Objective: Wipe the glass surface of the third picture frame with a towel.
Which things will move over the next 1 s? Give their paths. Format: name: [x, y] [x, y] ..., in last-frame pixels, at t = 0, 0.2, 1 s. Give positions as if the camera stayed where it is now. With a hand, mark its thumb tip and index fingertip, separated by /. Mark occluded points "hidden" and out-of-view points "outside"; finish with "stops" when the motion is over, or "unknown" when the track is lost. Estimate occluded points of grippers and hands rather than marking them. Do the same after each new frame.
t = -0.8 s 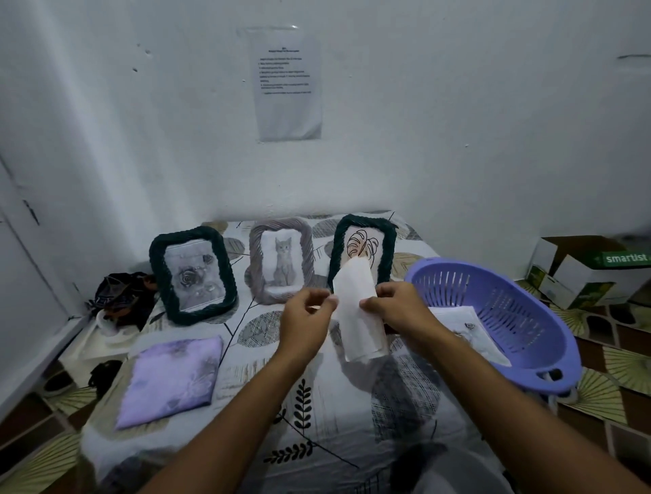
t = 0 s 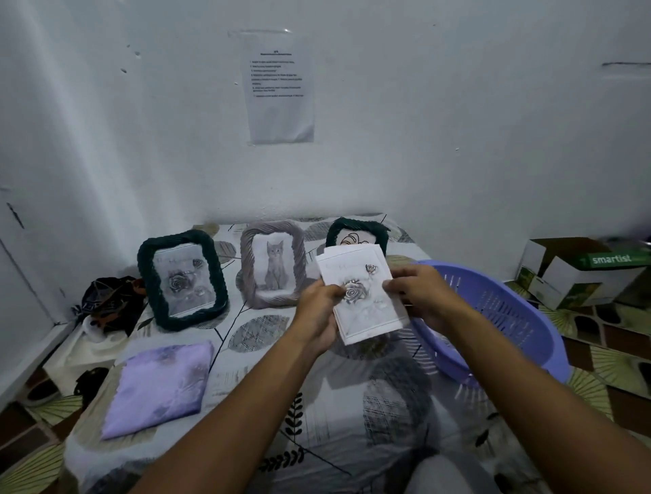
white paper with rose drawing: [361, 292] [421, 278] [451, 329]
left hand: [346, 295]/[352, 276] [387, 285]/[393, 286] [408, 315]/[411, 311]
right hand: [385, 287]/[380, 277] [443, 283]/[438, 277] [465, 318]/[474, 307]

